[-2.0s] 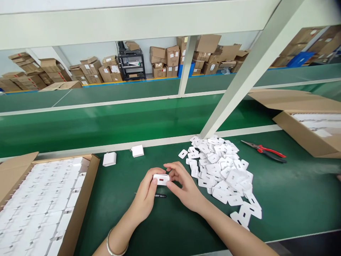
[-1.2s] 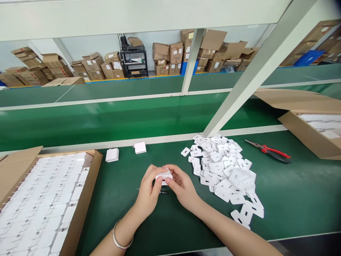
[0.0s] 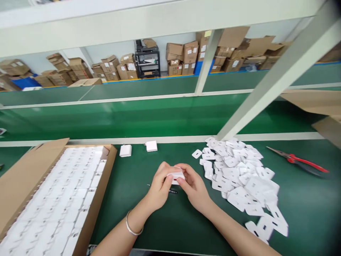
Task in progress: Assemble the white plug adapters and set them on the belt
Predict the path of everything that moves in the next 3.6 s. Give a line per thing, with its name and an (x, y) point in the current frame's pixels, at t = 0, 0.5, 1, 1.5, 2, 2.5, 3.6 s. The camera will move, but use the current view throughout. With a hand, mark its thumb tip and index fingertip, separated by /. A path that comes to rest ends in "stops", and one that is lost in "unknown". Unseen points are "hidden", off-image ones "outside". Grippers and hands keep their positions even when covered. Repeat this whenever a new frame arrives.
white plug adapter: (176, 177) (161, 182) (102, 149) (106, 150) (101, 155) hidden hidden
flat cardboard box of adapters: (58, 199) (58, 199) (58, 199) (58, 199) (58, 199) (58, 199) (58, 214)
left hand: (171, 175)/(180, 172) (161, 186)/(168, 167) (100, 153)/(99, 144) (112, 159)/(104, 148) (108, 160)/(98, 149) outside outside
right hand: (176, 177)/(174, 169) (166, 191)/(159, 172) (160, 187)/(156, 183) (165, 186)/(162, 188) (164, 186)/(162, 185) (131, 160)/(127, 151) (99, 153)/(103, 149)

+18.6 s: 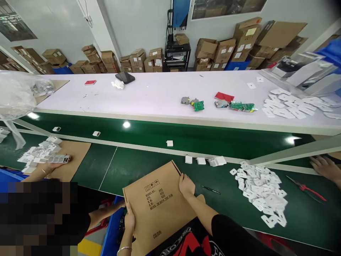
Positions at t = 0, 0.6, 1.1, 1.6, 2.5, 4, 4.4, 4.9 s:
flat cardboard box of adapters: (159, 205) (165, 190) (165, 190) (159, 183) (158, 172) stops
left hand: (128, 204)/(135, 210) (137, 199)/(131, 198) (140, 200)/(141, 197) (127, 186)/(129, 204) (127, 171)/(125, 187) (127, 171)/(126, 185) (126, 170)/(127, 171) (125, 174)/(128, 172)
right hand: (178, 180)/(181, 179) (194, 200)/(199, 193) (193, 196)/(194, 189) unknown

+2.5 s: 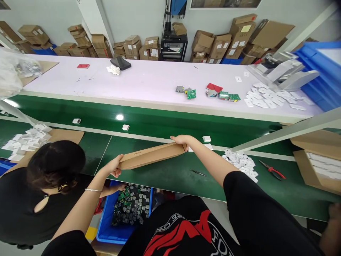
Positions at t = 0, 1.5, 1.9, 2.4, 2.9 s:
left hand: (124, 155)/(122, 168) (124, 154)/(123, 167) (123, 154)/(123, 155) (122, 157)/(124, 156) (113, 161)/(123, 153)
right hand: (168, 137)/(177, 139) (172, 143)/(174, 141) (172, 143)/(174, 139) (175, 140)/(176, 140) (187, 138)/(175, 141)

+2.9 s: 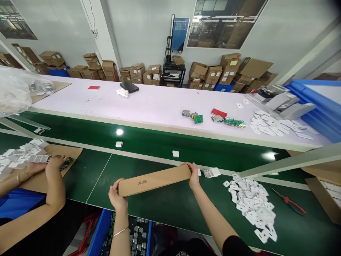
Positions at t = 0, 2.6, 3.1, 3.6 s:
flat cardboard box of adapters: (155, 180) outside outside outside
left hand: (112, 186)/(124, 176) outside outside outside

